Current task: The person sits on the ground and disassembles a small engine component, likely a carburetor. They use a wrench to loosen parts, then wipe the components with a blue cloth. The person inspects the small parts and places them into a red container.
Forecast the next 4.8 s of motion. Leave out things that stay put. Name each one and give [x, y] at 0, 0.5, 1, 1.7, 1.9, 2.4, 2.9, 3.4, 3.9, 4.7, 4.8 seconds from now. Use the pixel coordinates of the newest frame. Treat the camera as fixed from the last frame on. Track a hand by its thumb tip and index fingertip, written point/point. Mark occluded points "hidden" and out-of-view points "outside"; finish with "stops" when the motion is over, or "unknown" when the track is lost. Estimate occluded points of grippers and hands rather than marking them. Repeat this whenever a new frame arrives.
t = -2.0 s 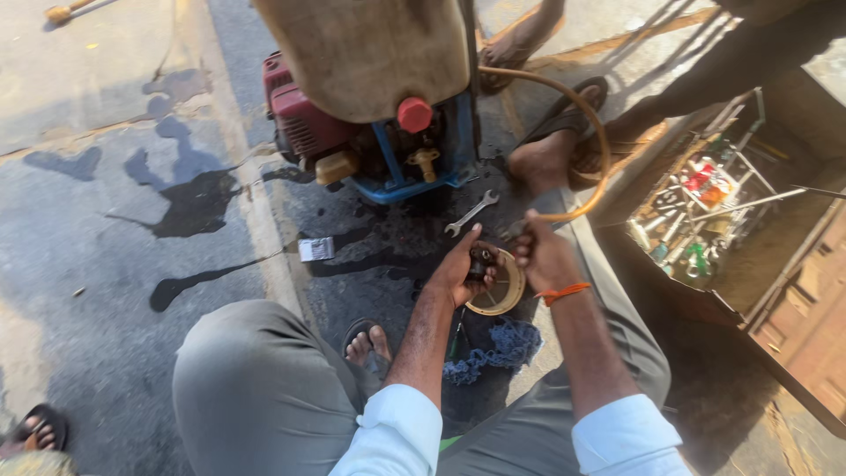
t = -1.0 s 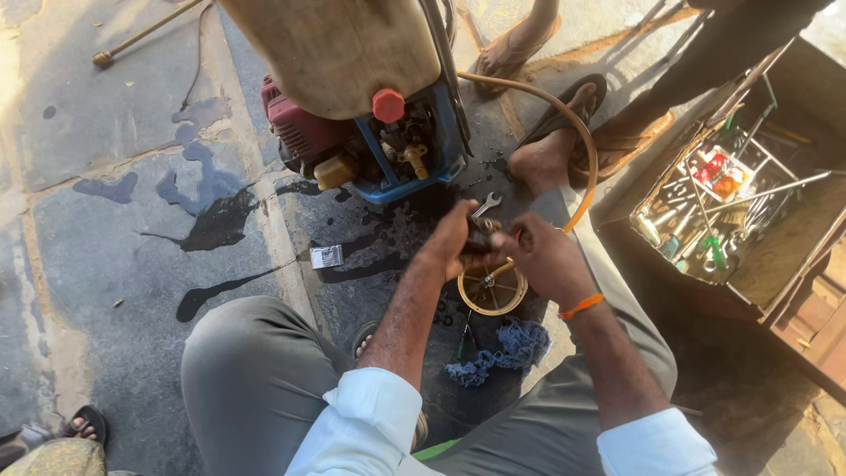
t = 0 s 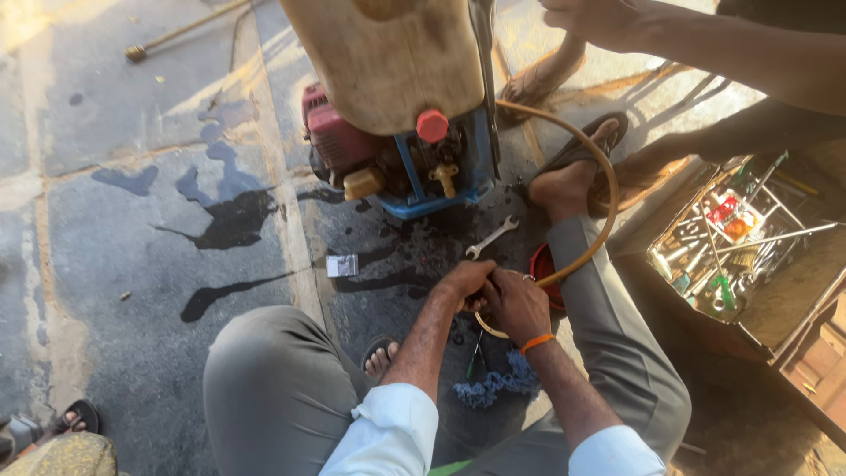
dark metal pump housing: [481, 294] [480, 297] [484, 298] [492, 282] [483, 284] [434, 247] [444, 245] [463, 253] [478, 272] [431, 303] [427, 320]
small green-handled screwdriver: [473, 358] [473, 358] [473, 358] [473, 358] [473, 358] [475, 361] [477, 364] [479, 367] [496, 272] [455, 348] hidden
left hand: [491, 264]/[492, 287] [494, 266]/[493, 288] [491, 266]/[491, 289] [487, 264]/[490, 282] [488, 264]/[491, 284] [426, 227]/[442, 233] [436, 225]/[455, 233] [459, 231]/[480, 245] [480, 249]/[495, 266] [430, 273]/[430, 294] [432, 299]/[424, 319]
right hand: [484, 281]/[495, 288] [486, 285]/[495, 289] [488, 285]/[497, 289] [486, 284]/[507, 279] [492, 280]/[501, 276] [421, 342]/[434, 330] [477, 352]/[478, 356] [477, 329]/[468, 336] [496, 275]/[503, 275] [454, 354]/[459, 351] [462, 350]/[470, 352]

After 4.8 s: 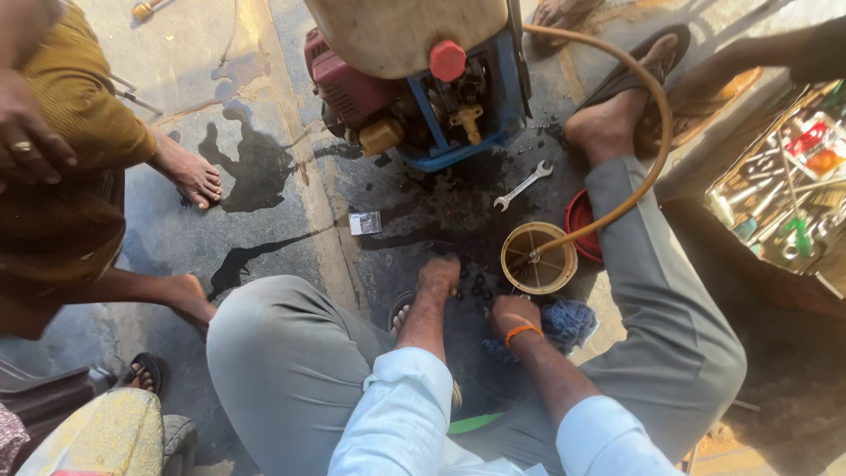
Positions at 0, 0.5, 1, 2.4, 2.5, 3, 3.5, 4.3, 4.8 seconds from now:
dark metal pump housing: [453, 280] [454, 269] [476, 252] [443, 216] [457, 213] [513, 212] [522, 208] [484, 190] [441, 207]
small brass ring: hidden hidden hidden hidden hidden hidden hidden [532, 212] [463, 204]
left hand: [458, 258]/[451, 279] [454, 242]/[461, 263] [476, 227]/[490, 231] [436, 195]/[445, 202] [450, 194]/[456, 203] [501, 193]/[515, 197] [511, 192]/[524, 190] [494, 158]/[499, 172] [450, 225]/[449, 195]
right hand: [490, 311]/[499, 312] [476, 285]/[480, 295] [484, 254]/[474, 271] [464, 293]/[468, 285] [479, 260]/[478, 256] [522, 224]/[528, 218] [530, 219]/[533, 213] [558, 213]/[540, 215] [478, 207]/[463, 212]

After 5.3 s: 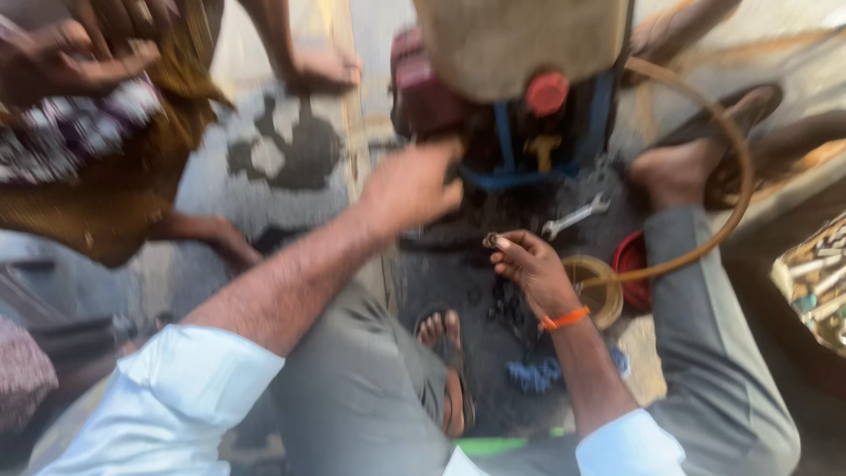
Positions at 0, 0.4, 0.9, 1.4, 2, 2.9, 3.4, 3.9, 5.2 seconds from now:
dark metal pump housing: [453, 175] [447, 180] [483, 195] [495, 202] [488, 197] [481, 212] [480, 198] [491, 198] [477, 189]
blue cloth: [549, 372] [549, 372] [549, 372] [549, 372] [585, 365] [588, 352] stops
small green-handled screwdriver: [536, 338] [536, 338] [536, 338] [536, 338] [536, 338] [528, 330] [508, 294] [502, 216] [510, 250]
small brass ring: [490, 241] [471, 261] [452, 281] stops
left hand: [460, 186]/[457, 154] [458, 146]/[454, 174] [494, 162]/[485, 198] [510, 172]/[498, 191] [501, 173]/[494, 187] [495, 192]/[487, 207] [496, 167]/[491, 197] [500, 165]/[493, 196] [489, 154]/[477, 183]
right hand: [502, 243]/[494, 241] [454, 291]/[448, 277] [519, 222]/[516, 207] [510, 215]/[504, 202] [584, 352]/[606, 359] [529, 330]/[544, 332] [515, 305]/[511, 311] [508, 228]/[493, 245] [486, 267]/[484, 263]

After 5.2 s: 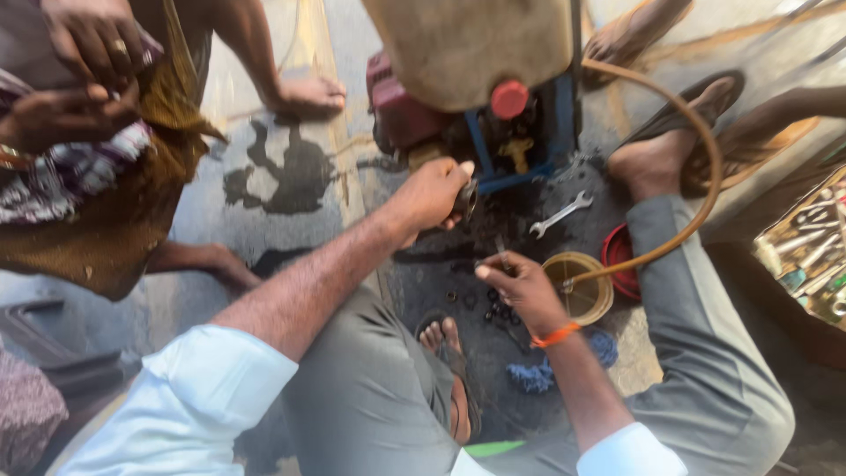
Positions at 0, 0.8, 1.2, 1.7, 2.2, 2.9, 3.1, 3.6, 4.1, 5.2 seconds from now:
dark metal pump housing: [464, 198] [474, 200] [483, 202] [486, 199] [491, 195] [455, 195] [458, 197] [452, 193] [471, 213] [522, 258]
small green-handled screwdriver: [502, 255] [503, 221] [488, 215] [493, 213] [496, 210] [496, 247] [461, 256] [510, 210] [510, 221] [524, 352]
black rubber seals: hidden hidden hidden hidden [495, 203] [495, 239] hidden hidden hidden hidden
left hand: [471, 165]/[464, 193] [486, 160]/[473, 197] [496, 160]/[488, 200] [496, 153]/[490, 194] [495, 150]/[494, 187] [469, 151]/[466, 188] [466, 157]/[465, 187] [448, 169]/[453, 186] [477, 184]/[469, 205] [531, 241]/[529, 258]
right hand: [481, 274]/[479, 271] [515, 239]/[497, 248] [490, 216]/[481, 238] [494, 222]/[487, 242] [497, 217]/[486, 230] [502, 254]/[490, 249] [463, 264]/[457, 272] [492, 219]/[484, 210] [490, 233]/[484, 229] [576, 340]/[579, 333]

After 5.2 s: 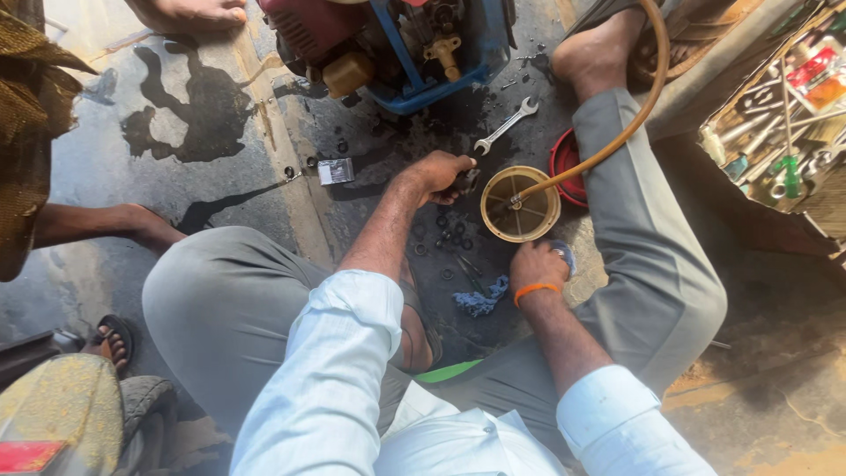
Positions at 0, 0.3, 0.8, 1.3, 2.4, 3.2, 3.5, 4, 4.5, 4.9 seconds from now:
dark metal pump housing: [463, 181] [467, 180] [489, 169] [455, 183] [440, 172] [366, 204] [361, 212] [352, 228] stops
blue cloth: [529, 275] [515, 279] [501, 285] [477, 226] [522, 231] [561, 197] [562, 207] [548, 199] [535, 138] [542, 131]
left hand: [470, 162]/[470, 181] [477, 159]/[479, 175] [501, 137]/[498, 165] [478, 170]/[471, 169] [448, 119]/[442, 141] [390, 176]/[381, 191] [388, 192]/[377, 210] [482, 157]/[464, 150] [537, 122]/[584, 140] [492, 121]/[560, 129]
right hand: [526, 260]/[530, 254] [532, 249]/[546, 236] [515, 279]/[499, 269] [501, 259]/[480, 209] [549, 208]/[512, 196] [571, 185]/[550, 179] [572, 175]/[555, 176] [573, 166]/[552, 165] [537, 154]/[545, 125] [545, 139]/[538, 132]

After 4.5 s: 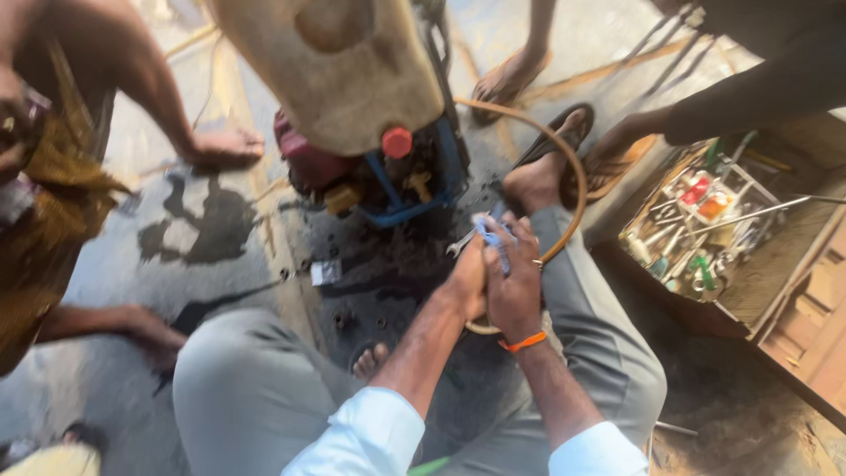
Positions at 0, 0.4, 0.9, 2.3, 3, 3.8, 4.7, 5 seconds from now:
blue cloth: [493, 238] [500, 233] [523, 218] [469, 274] [421, 335] [440, 301] [465, 283] [505, 273]
small brass fitting: hidden hidden hidden hidden hidden [458, 244] [443, 280] [484, 298]
left hand: [496, 225]/[534, 238] [461, 225]/[517, 229] [456, 217]/[537, 233] [445, 214]/[476, 252] [374, 187]/[377, 204] [460, 247]/[438, 241] [447, 266]/[460, 279] [470, 283]/[479, 302]
right hand: [494, 250]/[499, 228] [502, 238]/[497, 233] [511, 216]/[518, 215] [453, 279]/[469, 247] [422, 337]/[418, 330] [421, 298]/[421, 284] [454, 297]/[469, 256] [498, 264]/[502, 255]

